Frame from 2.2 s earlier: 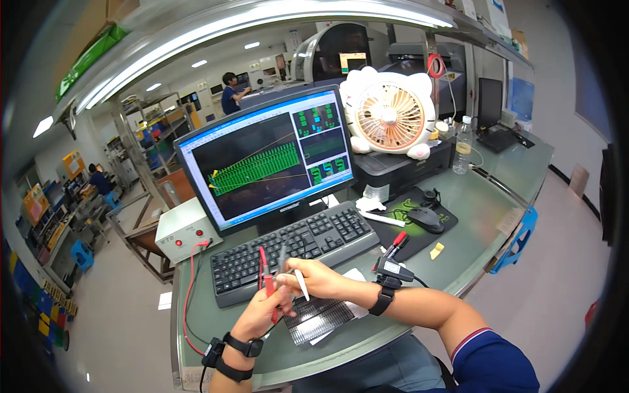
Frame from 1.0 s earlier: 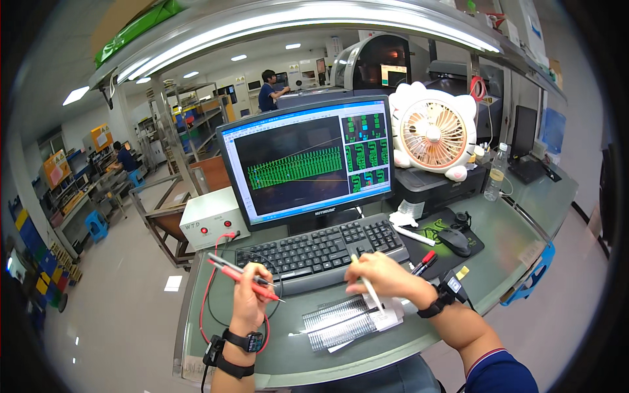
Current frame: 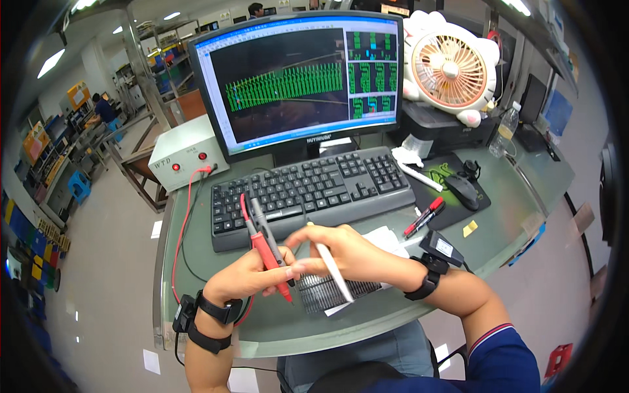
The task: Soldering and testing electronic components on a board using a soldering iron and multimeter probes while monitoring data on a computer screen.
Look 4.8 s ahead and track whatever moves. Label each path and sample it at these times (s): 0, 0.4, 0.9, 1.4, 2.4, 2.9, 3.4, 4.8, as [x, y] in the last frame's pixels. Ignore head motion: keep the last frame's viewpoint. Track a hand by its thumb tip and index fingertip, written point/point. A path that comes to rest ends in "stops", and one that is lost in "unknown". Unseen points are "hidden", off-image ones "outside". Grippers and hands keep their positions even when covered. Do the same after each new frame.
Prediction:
red test probe: [271, 265] [256, 253] [262, 263] [265, 269] [265, 270] [265, 271] [268, 273] hidden
gray test probe: [272, 244] [341, 237] [347, 264] [348, 265] [348, 268] [348, 264] [350, 267] [352, 269]
white-handled craft knife: [331, 264] [362, 248] [361, 271] [357, 274] stops
left hand: [295, 271]/[292, 276] [278, 255]/[274, 257] [288, 274]/[273, 263] [290, 281]/[278, 268] stops
right hand: [298, 266]/[297, 251] [320, 246]/[331, 245] [326, 278]/[338, 272] [324, 279]/[335, 272] [323, 282]/[333, 277] [322, 281]/[333, 274] [323, 282]/[334, 277] [323, 287]/[333, 275]

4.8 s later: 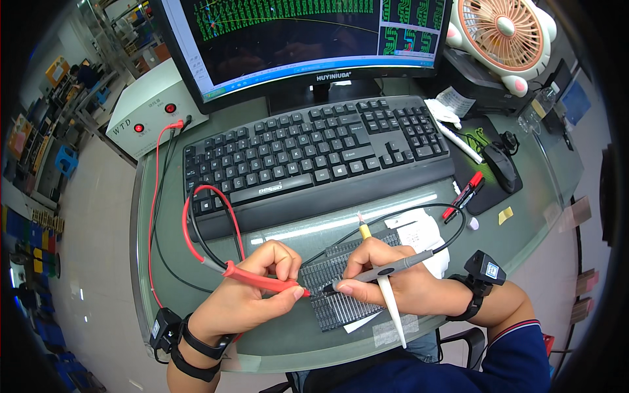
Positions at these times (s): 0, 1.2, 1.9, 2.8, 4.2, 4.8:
gray test probe: [380, 271] [380, 272] [413, 219] [410, 149] [309, 223] [251, 198]
white-handled craft knife: [384, 283] [383, 283] [424, 247] [422, 176] [331, 257] [504, 157]
dark striped flexible circuit sheet: [345, 298] [345, 298] [356, 289] [360, 277] stops
black computer mouse: [502, 168] [502, 168] [502, 168] [502, 168] [502, 168] [516, 172]
right hand: [341, 295]/[355, 277] [340, 295]/[354, 277] [380, 232]/[389, 234] [414, 167]/[423, 162] [291, 262]/[303, 235] [490, 145]/[494, 136]

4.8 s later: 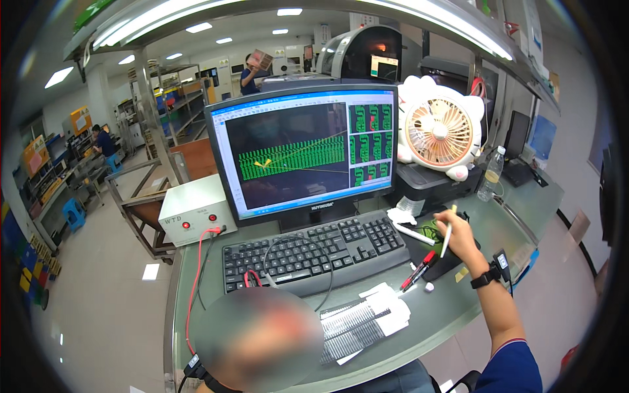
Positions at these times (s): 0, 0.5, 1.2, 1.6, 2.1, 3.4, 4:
gray test probe: [271, 282] [271, 288] [285, 303] [287, 301] hidden [281, 299] hidden
white-handled craft knife: [448, 232] [451, 244] [322, 293] [325, 293] [453, 244] [449, 248] [449, 249]
right hand: [435, 228]/[438, 220] [441, 243]/[446, 228] [315, 294]/[311, 287] [314, 295]/[312, 287] [445, 239]/[449, 230] [440, 251]/[441, 238] [439, 254]/[441, 237]

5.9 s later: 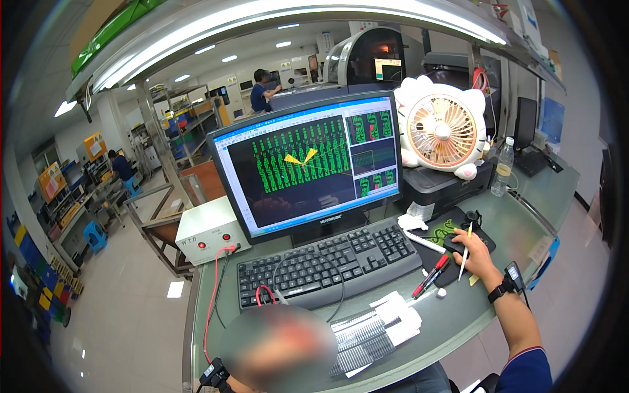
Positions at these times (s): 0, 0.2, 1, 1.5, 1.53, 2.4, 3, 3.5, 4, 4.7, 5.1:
gray test probe: [281, 299] [281, 298] [282, 300] [282, 301] [283, 301] [291, 310] [318, 311] [376, 324] [375, 332] [380, 332] [381, 332]
white-handled craft knife: [465, 252] [465, 252] [465, 252] [465, 252] [466, 252] [448, 283] [336, 323] [387, 324] [384, 331] stops
dark striped flexible circuit sheet: [361, 344] [361, 344] [361, 344] [361, 344] [361, 344] [361, 344] [361, 344] [359, 355] stops
right hand: [457, 256]/[457, 242] [457, 256]/[457, 242] [456, 256]/[457, 242] [457, 256]/[457, 242] [457, 256]/[457, 242] [422, 266]/[417, 262] [309, 322]/[318, 313] [358, 337]/[366, 330] [357, 346]/[364, 337] stops

